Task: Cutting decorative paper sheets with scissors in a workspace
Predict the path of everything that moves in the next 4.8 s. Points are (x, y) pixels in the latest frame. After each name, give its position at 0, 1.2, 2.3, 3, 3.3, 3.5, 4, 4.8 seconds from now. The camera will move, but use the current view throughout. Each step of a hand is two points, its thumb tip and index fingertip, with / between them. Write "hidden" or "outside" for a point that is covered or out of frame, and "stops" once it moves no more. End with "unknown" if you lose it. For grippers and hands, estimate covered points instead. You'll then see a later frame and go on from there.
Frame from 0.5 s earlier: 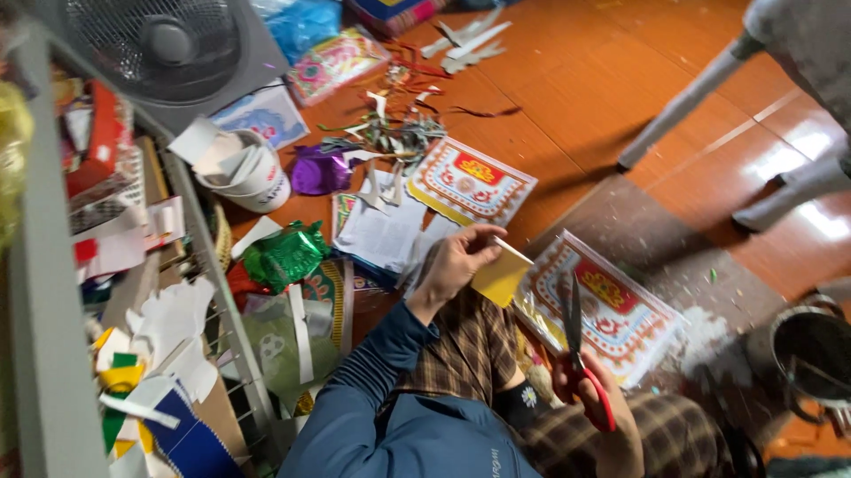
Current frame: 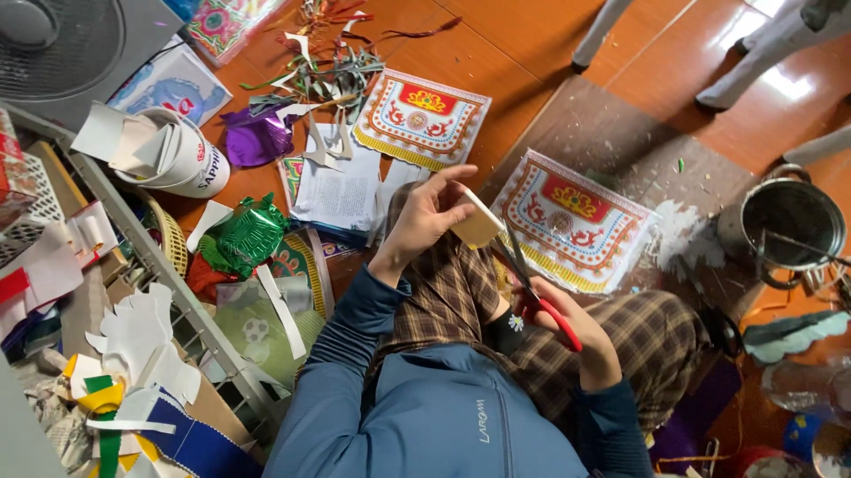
red-handled scissors: (529, 291) (540, 277) (610, 230) (655, 225) (660, 233) (656, 233) (654, 243) (654, 243)
yellow paper strip with white backing: (476, 220) (499, 246) (529, 260) (497, 219) (496, 244) (497, 244) (512, 240) (521, 230)
left hand: (477, 213)/(473, 169) (486, 235)/(493, 226) (498, 280)/(512, 261) (502, 243)/(498, 245) (508, 252)/(502, 250) (503, 252)/(506, 247) (524, 243)/(519, 230) (496, 209)/(499, 210)
right hand: (525, 317)/(510, 293) (550, 291)/(513, 256) (579, 250)/(587, 227) (635, 223)/(655, 226) (641, 236)/(669, 236) (641, 236)/(660, 237) (527, 228)/(531, 230) (549, 236)/(548, 213)

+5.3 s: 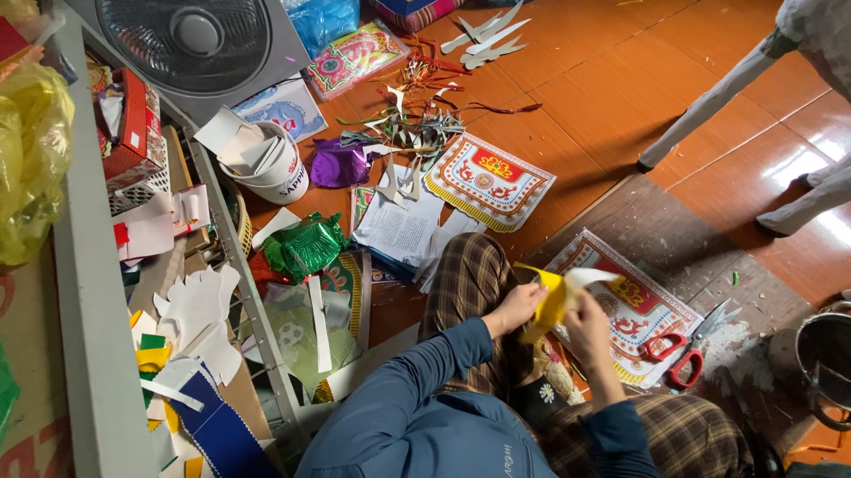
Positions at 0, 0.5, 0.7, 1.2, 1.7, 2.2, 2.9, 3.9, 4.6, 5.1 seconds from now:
yellow paper strip with white backing: (556, 297) (553, 281) (536, 301) (533, 314) (531, 341) (545, 334) (565, 345) (574, 300) (578, 266) (570, 261)
left hand: (550, 284)/(543, 305) (545, 302)/(546, 296) (527, 269)/(541, 258) (554, 275)/(556, 278) (557, 334)/(557, 333) (555, 337)/(564, 328) (545, 362)/(549, 354) (520, 302)/(519, 289) (516, 241)/(513, 232) (506, 241)/(509, 235)
right hand: (565, 310)/(571, 288) (560, 309)/(562, 306) (543, 315)/(544, 294) (538, 336)/(535, 325) (567, 310)/(568, 311) (587, 306)/(588, 305) (629, 309)/(629, 309) (647, 307)/(651, 308) (651, 299)/(659, 302) (647, 298)/(647, 295)

